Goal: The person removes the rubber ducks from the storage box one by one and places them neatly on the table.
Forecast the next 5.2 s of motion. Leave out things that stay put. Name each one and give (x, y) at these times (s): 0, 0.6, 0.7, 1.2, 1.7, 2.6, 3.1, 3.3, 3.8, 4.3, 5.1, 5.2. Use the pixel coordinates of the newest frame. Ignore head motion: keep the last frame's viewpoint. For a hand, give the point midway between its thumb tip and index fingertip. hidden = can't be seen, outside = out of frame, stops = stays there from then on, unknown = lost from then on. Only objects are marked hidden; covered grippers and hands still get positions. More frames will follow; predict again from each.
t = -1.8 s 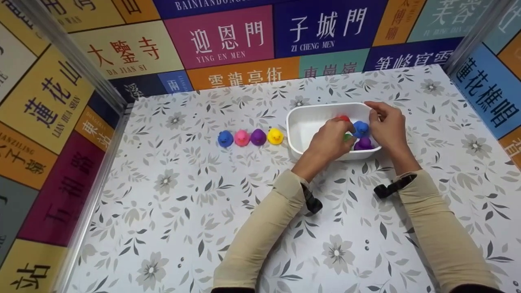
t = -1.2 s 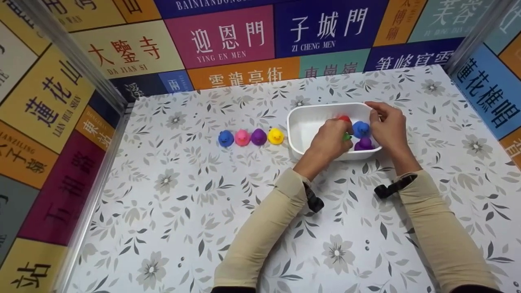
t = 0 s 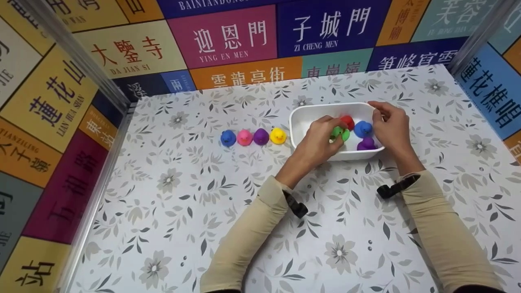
green rubber duck: (339, 133) (330, 135) (327, 135) (314, 134) (301, 128) (276, 136) (278, 149) stops
left hand: (349, 129) (339, 131) (337, 131) (323, 132) (309, 127) (286, 133) (289, 146) (289, 148) (288, 148) (289, 147) (302, 134) (306, 132)

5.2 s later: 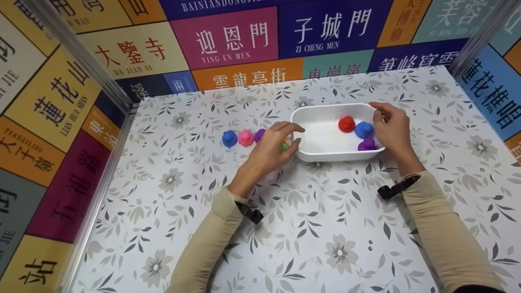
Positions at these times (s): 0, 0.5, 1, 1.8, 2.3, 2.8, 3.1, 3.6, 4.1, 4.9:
red rubber duck: (347, 125) (347, 125) (347, 125) (348, 126) (346, 128) (344, 123) (337, 117) (324, 118) (310, 119) (287, 127)
left hand: (307, 132) (329, 128) (348, 126) (355, 125) (350, 126) (353, 119) (348, 113) (335, 115) (319, 116) (297, 125)

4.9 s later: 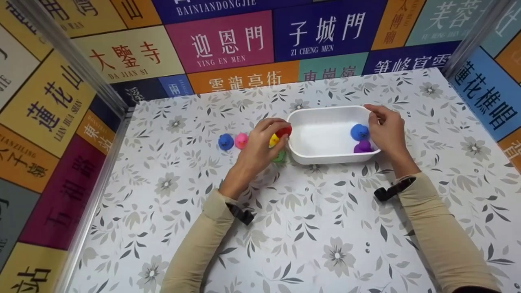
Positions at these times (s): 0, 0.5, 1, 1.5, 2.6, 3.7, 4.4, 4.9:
red rubber duck: (283, 130) (266, 137) (259, 148) (259, 155) stops
left hand: (293, 128) (278, 133) (270, 144) (270, 152) (270, 149) (321, 143) (362, 139) (371, 142)

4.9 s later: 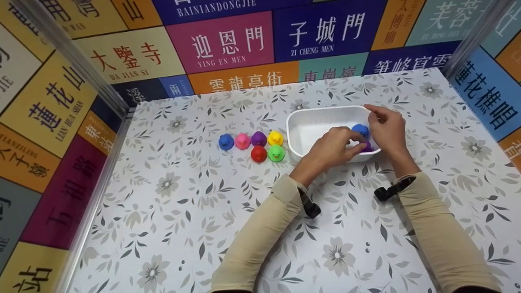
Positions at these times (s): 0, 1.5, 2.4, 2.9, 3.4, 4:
purple rubber duck: (366, 147) (361, 143) (354, 141) (349, 141) (331, 131) (311, 130)
left hand: (371, 142) (368, 136) (365, 136) (358, 133) (340, 127) (317, 127)

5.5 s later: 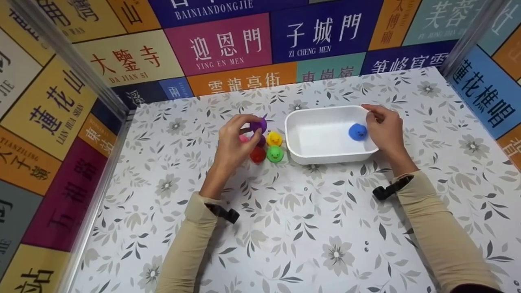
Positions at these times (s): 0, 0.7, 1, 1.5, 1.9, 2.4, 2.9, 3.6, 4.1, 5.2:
purple rubber duck: (258, 126) (243, 133) (240, 137) (240, 144) (240, 151) stops
left hand: (265, 122) (251, 133) (248, 136) (248, 143) (249, 150) (250, 155) (249, 154) (252, 151) (256, 147) (293, 135)

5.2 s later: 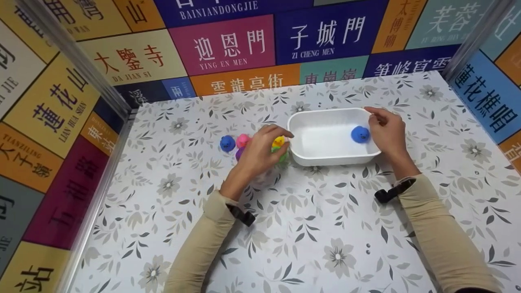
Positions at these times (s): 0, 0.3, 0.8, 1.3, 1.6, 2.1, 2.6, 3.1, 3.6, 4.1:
left hand: (295, 137) (311, 135) (332, 134) (349, 133) (356, 134) (368, 135) (368, 134) (363, 131) stops

